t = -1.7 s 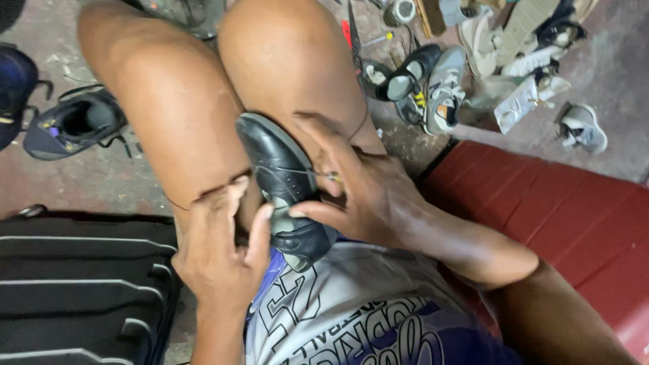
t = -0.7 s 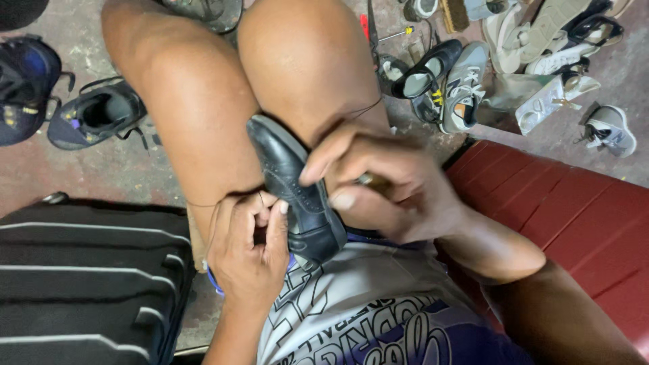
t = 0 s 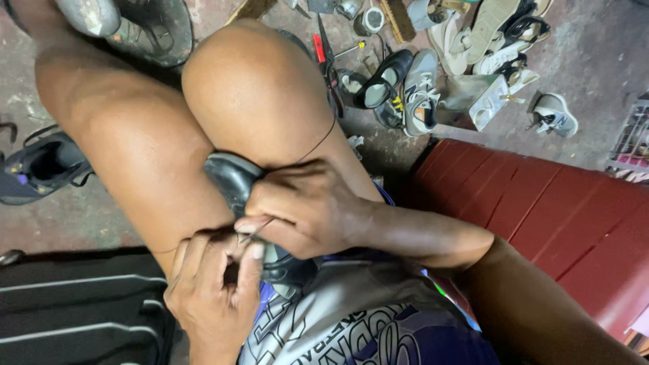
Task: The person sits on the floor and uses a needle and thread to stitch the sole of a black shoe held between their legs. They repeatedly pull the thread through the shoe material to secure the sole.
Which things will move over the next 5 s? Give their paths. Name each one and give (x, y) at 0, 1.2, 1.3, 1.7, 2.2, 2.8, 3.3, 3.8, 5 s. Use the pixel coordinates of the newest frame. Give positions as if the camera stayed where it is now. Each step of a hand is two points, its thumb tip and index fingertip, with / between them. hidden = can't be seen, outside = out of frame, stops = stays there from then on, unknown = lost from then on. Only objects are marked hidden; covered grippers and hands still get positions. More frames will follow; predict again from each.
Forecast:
black leather strap shoe: (259, 218) (257, 217) (256, 218) (253, 216) (246, 217) (241, 223) stops
wooden-handled stitching awl: (266, 225) (307, 193) (305, 193) (291, 189) (285, 194) (302, 177) (293, 186) stops
black thread: (319, 144) (300, 143) (300, 143) (300, 143) (300, 143) (172, 263) (163, 259) (257, 133) hidden
grey New Balance sneaker: (420, 93) (420, 93) (420, 93) (420, 93) (420, 93) (420, 93) (413, 80) (431, 75) (318, 248)
left hand: (262, 239)/(242, 239) (275, 235)/(269, 224) (276, 236)/(269, 221) (275, 234)/(267, 233) (277, 238)/(266, 219) (114, 294)/(122, 296) (74, 262)/(55, 265) (39, 255)/(27, 254) unknown
right hand: (242, 225)/(262, 217) (312, 201)/(278, 187) (312, 198)/(276, 186) (310, 196)/(279, 184) (300, 199)/(276, 192) (302, 185)/(288, 158) (399, 83)/(398, 91) (408, 101)/(410, 106) (387, 253)/(402, 242)

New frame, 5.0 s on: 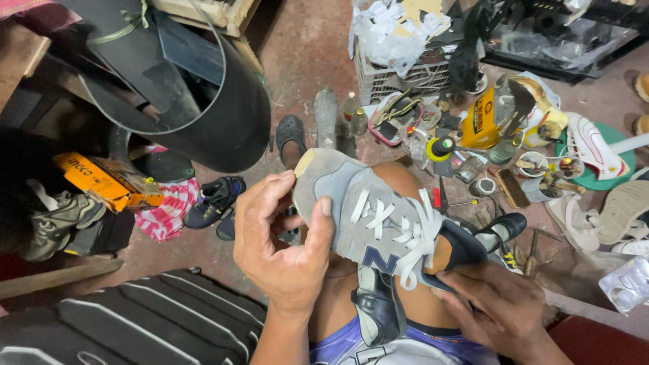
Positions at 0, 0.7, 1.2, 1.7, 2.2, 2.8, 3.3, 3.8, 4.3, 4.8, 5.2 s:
wooden-handled stitching awl: (447, 218) (447, 218) (447, 218) (447, 218) (447, 218) (447, 218) (447, 218) (447, 218) (447, 218) (384, 203) (366, 218)
black thread: hidden hidden hidden hidden hidden hidden hidden (368, 204) (368, 204) (320, 261) (288, 271)
grey New Balance sneaker: (380, 218) (365, 247) (369, 282) (356, 282) (358, 278) (370, 281) (460, 171) outside (612, 230) stops
left hand: (325, 201)/(287, 177) (307, 212)/(269, 194) (332, 237)/(313, 222) (338, 242)/(318, 217) (339, 239)/(326, 222) (319, 223)/(314, 214) unknown
right hand: (441, 289)/(449, 272) (441, 347)/(432, 309) (366, 232)/(355, 195) (361, 239)/(355, 209) (359, 240)/(360, 212) (347, 236)/(351, 207) (471, 232)/(466, 186) outside (614, 201)/(591, 191) (395, 263)/(398, 230) (391, 235)/(386, 224)

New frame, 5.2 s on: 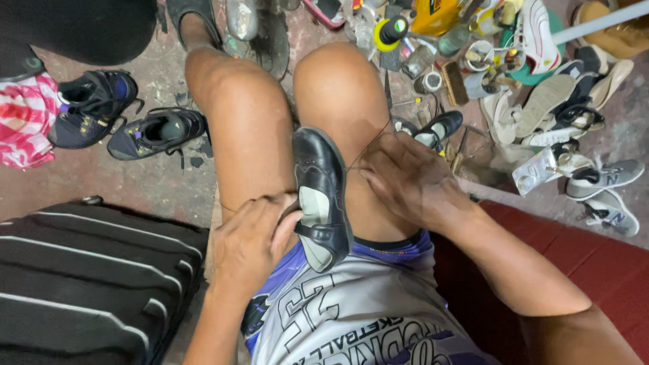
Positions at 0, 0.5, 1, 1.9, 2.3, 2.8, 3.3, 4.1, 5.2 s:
black leather strap shoe: (321, 198) (321, 198) (326, 195) (321, 195) (317, 197) (318, 193) (323, 177) (342, 204) (325, 183)
wooden-handled stitching awl: (360, 169) (364, 172) (383, 156) (374, 155) (363, 156) (425, 130) (390, 145) hidden (394, 126)
black thread: (231, 210) (233, 211) (241, 219) (235, 220) (233, 222) (359, 167) (360, 152) (248, 203) (361, 169)
left hand: (299, 212)/(287, 195) (279, 211)/(294, 208) (321, 196)/(330, 185) (320, 199)/(325, 190) (312, 204)/(316, 207) (289, 219)/(288, 203) (343, 171)/(341, 164) (354, 200)/(338, 124) (299, 188)/(292, 148)
right hand: (370, 174)/(365, 161) (367, 182)/(368, 169) (368, 177)/(363, 172) (363, 182)/(362, 174) (349, 188)/(357, 170) (388, 153)/(430, 148) (364, 189)/(390, 168) (346, 186)/(347, 178) (380, 163)/(365, 133)

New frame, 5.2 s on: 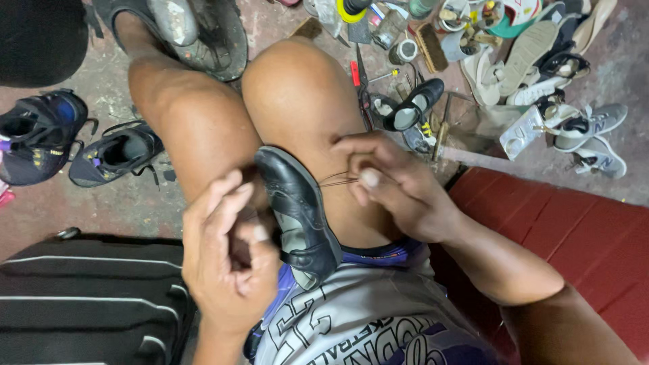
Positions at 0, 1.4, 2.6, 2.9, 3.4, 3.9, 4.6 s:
wooden-handled stitching awl: (357, 178) (325, 195) (322, 181) (397, 132) (351, 197) (351, 196) (325, 191)
black thread: (337, 179) (212, 237) (213, 245) (335, 168) (374, 138) stops
left hand: (270, 223)/(253, 186) (274, 226)/(270, 244) (295, 241)/(280, 235) (318, 239)/(299, 225) (310, 240)/(305, 205) (307, 242)/(303, 207) (310, 240)/(310, 212)
right hand: (353, 184)/(333, 153) (314, 224)/(307, 169) (290, 183)/(302, 186) (395, 123)/(379, 134) (356, 198)/(331, 182) (355, 198)/(327, 182) (344, 197)/(317, 179)

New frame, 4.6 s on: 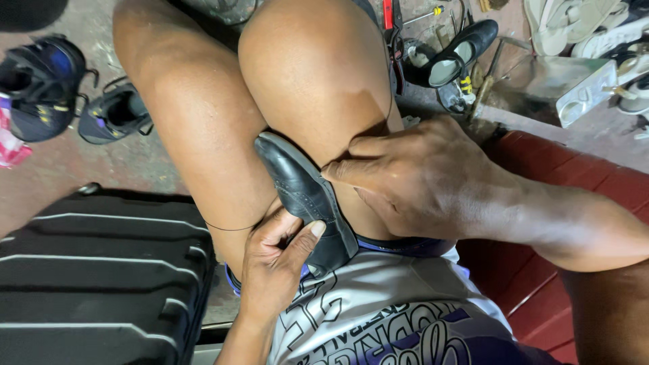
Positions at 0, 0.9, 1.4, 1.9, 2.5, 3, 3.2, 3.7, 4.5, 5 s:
black leather strap shoe: (307, 201) (312, 216) (312, 216) (308, 207) (307, 208) (308, 206) (306, 204) (283, 209) (302, 197) (313, 212)
wooden-handled stitching awl: (340, 180) (392, 179) (412, 173) (371, 189) (347, 208) (348, 201) (357, 199) (380, 191) (415, 180) (416, 177)
black thread: (231, 228) (232, 211) (204, 236) (215, 228) (225, 222) (227, 217) (224, 217) (210, 232) (377, 161) (397, 149)
left hand: (322, 227)/(323, 195) (126, 260)/(123, 257) (232, 266)/(237, 260) (304, 204)/(314, 202) (300, 206)/(305, 202) (305, 204)/(309, 197) (303, 201)/(307, 200) (280, 212)/(286, 190) (351, 218)/(333, 195) (362, 199)/(358, 182)
right hand: (363, 188)/(330, 166) (357, 185)/(352, 177) (389, 177)/(372, 166) (364, 197)/(353, 187) (357, 219)/(358, 209) (363, 210)/(356, 204) (367, 210)/(355, 201) (331, 213)/(338, 187) (383, 190)/(428, 176) (380, 191)/(413, 174)

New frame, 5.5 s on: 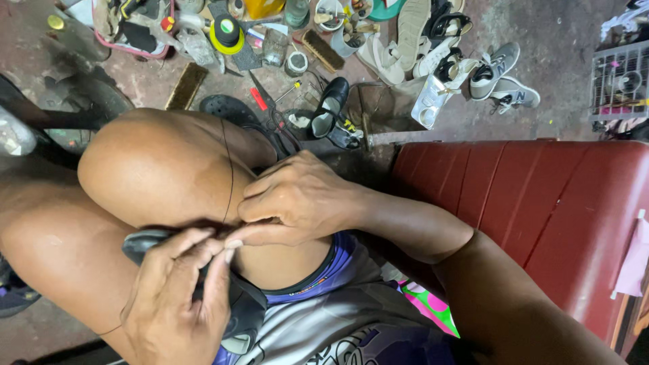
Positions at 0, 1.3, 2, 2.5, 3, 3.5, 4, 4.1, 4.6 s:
black leather strap shoe: (208, 284) (212, 283) (206, 275) (214, 274) (204, 279) (211, 272) (218, 271) (218, 266) (206, 269)
wooden-handled stitching awl: (259, 222) (255, 242) hidden hidden (249, 219) (237, 228) (255, 227) (261, 230) (213, 230)
black thread: (230, 193) (224, 173) (251, 206) (247, 203) (220, 226) (170, 308) (236, 213) (236, 220) (113, 322)
left hand: (220, 248)/(205, 234) (204, 269)/(133, 235) (241, 273)/(148, 230) (238, 258)/(132, 215) (166, 303)/(131, 286) (127, 361)/outside (202, 284)/(178, 289) (204, 279)/(189, 299) (177, 304)/(173, 325)
right hand: (239, 249)/(253, 224) (227, 265)/(226, 257) (344, 77)/(347, 73) (300, 186)/(279, 162) (238, 244)/(206, 209) (215, 269)/(194, 219) (268, 262)/(234, 187) (264, 264)/(218, 194) (217, 275)/(202, 222)

